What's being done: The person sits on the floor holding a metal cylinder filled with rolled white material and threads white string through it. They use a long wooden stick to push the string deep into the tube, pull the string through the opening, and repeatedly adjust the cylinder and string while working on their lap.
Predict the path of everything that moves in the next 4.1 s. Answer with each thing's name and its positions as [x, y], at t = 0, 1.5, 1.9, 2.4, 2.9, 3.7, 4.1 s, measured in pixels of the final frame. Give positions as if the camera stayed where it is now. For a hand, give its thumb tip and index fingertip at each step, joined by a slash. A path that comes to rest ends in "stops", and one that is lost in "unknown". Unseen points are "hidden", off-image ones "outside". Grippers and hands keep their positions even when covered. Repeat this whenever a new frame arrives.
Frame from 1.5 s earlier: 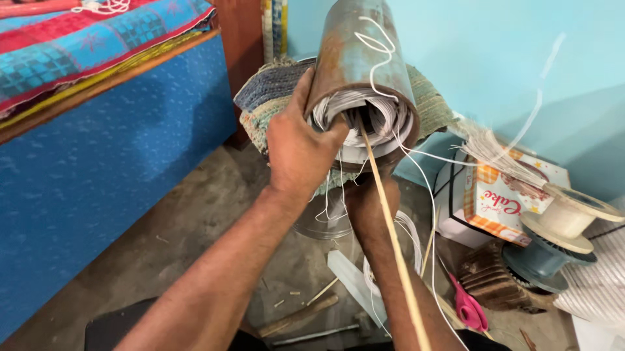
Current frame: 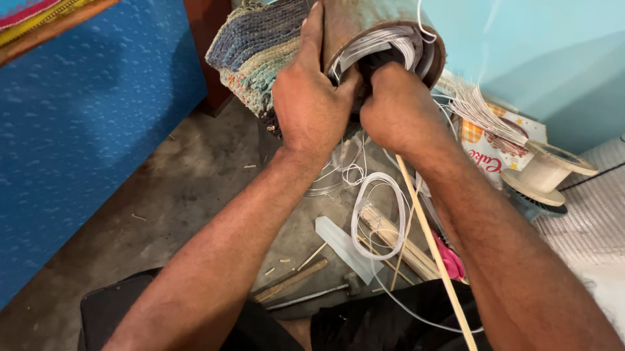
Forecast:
rusty metal cylinder with white windings: [376, 44] [374, 25] [374, 20] [370, 17] [372, 30] [370, 23] [368, 24]
long thin wooden stick: [436, 253] [426, 227] [411, 224] [423, 234] [430, 239] [425, 217] [422, 226]
left hand: [356, 66]/[313, 1] [363, 76]/[309, 5] [359, 70]/[309, 18] [361, 65]/[306, 13] [362, 64]/[306, 19] [361, 63]/[303, 17] [358, 62]/[303, 14]
right hand: [375, 98]/[375, 95] [377, 105]/[371, 118] [375, 106]/[373, 111] [375, 95]/[367, 105] [385, 115]/[368, 128] [416, 224]/[376, 215] [413, 231]/[382, 235]

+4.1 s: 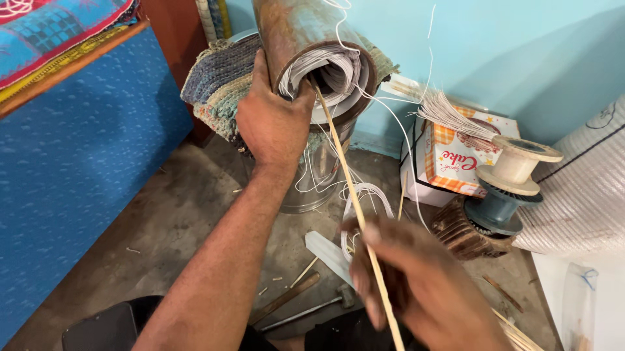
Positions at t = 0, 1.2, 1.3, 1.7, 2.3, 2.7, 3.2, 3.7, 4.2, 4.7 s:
rusty metal cylinder with white windings: [314, 51] [314, 40] [313, 39] [314, 49] [320, 66] [322, 74] [321, 77] [323, 82] [320, 65] [315, 43]
long thin wooden stick: [361, 219] [365, 247] [366, 248] [405, 280] [305, 297] stops
long thin wooden stick: [401, 203] [401, 203] [401, 203] [401, 203] [401, 203] [401, 203] [401, 203] [391, 220] [445, 163] [508, 178]
right hand: [370, 229]/[346, 237] [324, 104]/[333, 127] [321, 105]/[332, 128] [361, 219]/[371, 244] [318, 266]/[314, 263] [353, 263]/[353, 262] [395, 249]/[400, 248] [397, 219]/[395, 219] [400, 226]/[402, 220] [492, 173]/[492, 157]

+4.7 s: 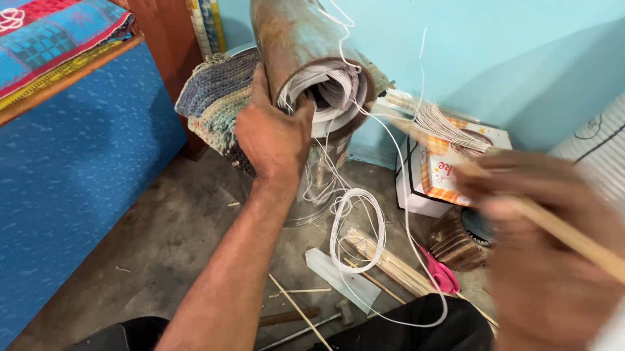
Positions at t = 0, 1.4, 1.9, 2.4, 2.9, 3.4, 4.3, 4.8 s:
long thin wooden stick: [508, 197] [394, 204] [383, 212] [375, 229] [393, 273] [380, 268] [400, 308] [413, 295]
left hand: [310, 101]/[256, 63] [309, 107]/[255, 70] [309, 107]/[256, 69] [310, 109]/[259, 71] stops
right hand: [489, 189]/[489, 174] [334, 133]/[329, 126] [326, 139]/[338, 139] [326, 129]/[325, 121] [326, 121]/[332, 131] [325, 122]/[324, 132] [320, 132]/[328, 129] [318, 122]/[329, 119]

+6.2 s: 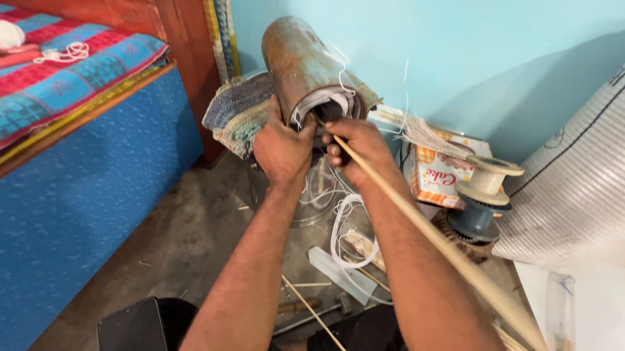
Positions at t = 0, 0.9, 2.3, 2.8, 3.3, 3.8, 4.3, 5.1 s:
long thin wooden stick: [435, 237] [463, 144] [383, 233] [382, 222] [443, 170] [394, 236] [451, 109] [463, 152]
right hand: [331, 126]/[330, 130] [341, 110]/[337, 111] [338, 160]/[336, 151] [312, 140]/[318, 134] [382, 144]/[375, 147] [354, 170]/[348, 164] [398, 104]/[392, 108] [384, 147]/[384, 139]

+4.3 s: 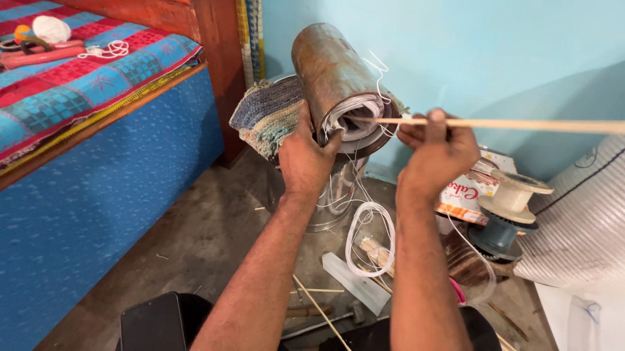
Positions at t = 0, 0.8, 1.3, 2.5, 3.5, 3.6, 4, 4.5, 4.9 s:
rusty metal cylinder with white windings: [344, 88] [341, 86] [340, 88] [338, 87] [340, 101] [339, 100] [351, 112] [349, 115] [343, 103]
long thin wooden stick: [488, 124] [499, 168] [466, 237] [468, 255] [507, 120] [497, 141] [443, 235] [478, 150] [419, 239]
left hand: [342, 133]/[300, 98] [343, 133]/[302, 101] [344, 134]/[304, 100] [341, 145]/[307, 110] [345, 136]/[305, 103] stops
right hand: [432, 115]/[424, 119] [414, 158]/[415, 150] [390, 162]/[399, 179] [370, 158]/[353, 169] [409, 141]/[412, 130] [404, 145]/[408, 134] [381, 176]/[387, 170] [398, 152]/[403, 143] [371, 173]/[372, 172]

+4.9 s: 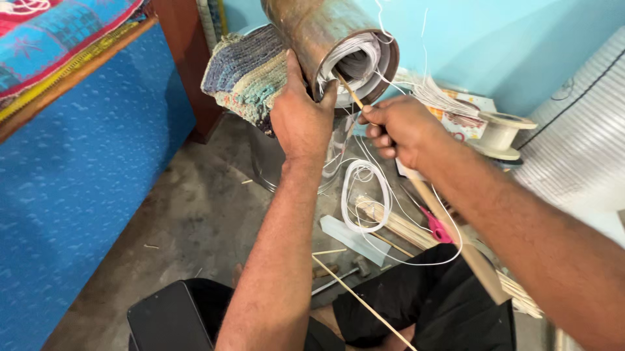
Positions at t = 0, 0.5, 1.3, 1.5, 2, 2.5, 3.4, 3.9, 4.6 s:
rusty metal cylinder with white windings: [334, 47] [330, 43] [328, 36] [328, 29] [329, 31] [327, 29] [348, 50] stops
long thin wooden stick: [422, 187] [431, 197] [446, 214] [429, 211] [424, 216] [419, 221] [420, 188] [354, 215] [314, 251]
left hand: [334, 85]/[287, 50] [334, 86]/[287, 50] [332, 86]/[288, 49] [334, 85]/[288, 49] [328, 91]/[285, 44] [324, 88]/[285, 46] [398, 181]/[416, 158] [334, 217]/[335, 205] [287, 224]/[280, 214]
right hand: [367, 126]/[368, 125] [375, 96]/[378, 100] [351, 101]/[353, 105] [337, 100]/[335, 108] [346, 94]/[351, 80] [342, 84]/[343, 95] [435, 200]/[422, 210] [377, 240]/[377, 237] [343, 281]/[334, 262]

